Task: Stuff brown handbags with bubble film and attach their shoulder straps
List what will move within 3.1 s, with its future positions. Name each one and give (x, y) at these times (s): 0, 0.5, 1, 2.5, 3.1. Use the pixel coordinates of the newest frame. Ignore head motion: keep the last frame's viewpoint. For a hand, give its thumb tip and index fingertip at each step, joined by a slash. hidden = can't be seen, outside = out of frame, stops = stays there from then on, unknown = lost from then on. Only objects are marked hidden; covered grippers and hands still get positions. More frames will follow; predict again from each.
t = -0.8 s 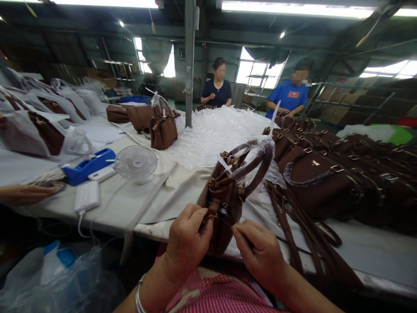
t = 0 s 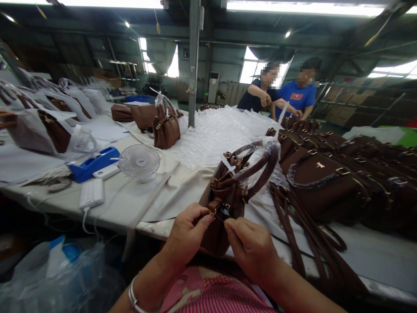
left hand: (211, 216)/(213, 220) (205, 214)/(209, 218) (205, 222)/(206, 230) (193, 211)/(194, 218) (217, 220)/(220, 227)
right hand: (229, 227)/(224, 233) (224, 224)/(218, 225) (220, 227)/(212, 231) (234, 217)/(229, 221) (224, 219)/(221, 228)

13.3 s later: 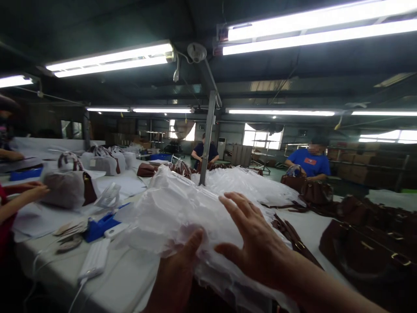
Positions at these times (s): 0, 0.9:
bubble film sheet: (189, 226) (175, 229)
right hand: (217, 247)/(216, 206) (215, 255)/(204, 225)

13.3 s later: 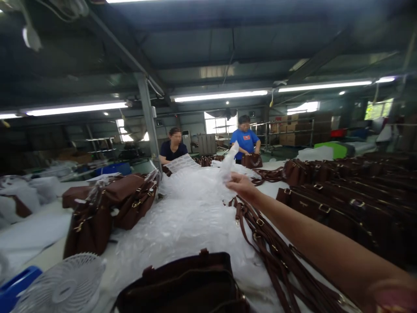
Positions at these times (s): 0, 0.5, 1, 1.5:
brown handbag: (179, 289) (179, 289) (179, 289) outside
bubble film sheet: (220, 174) outside outside (97, 301)
right hand: (225, 186)/(229, 186) outside (183, 291)/(177, 300) outside/(132, 306)

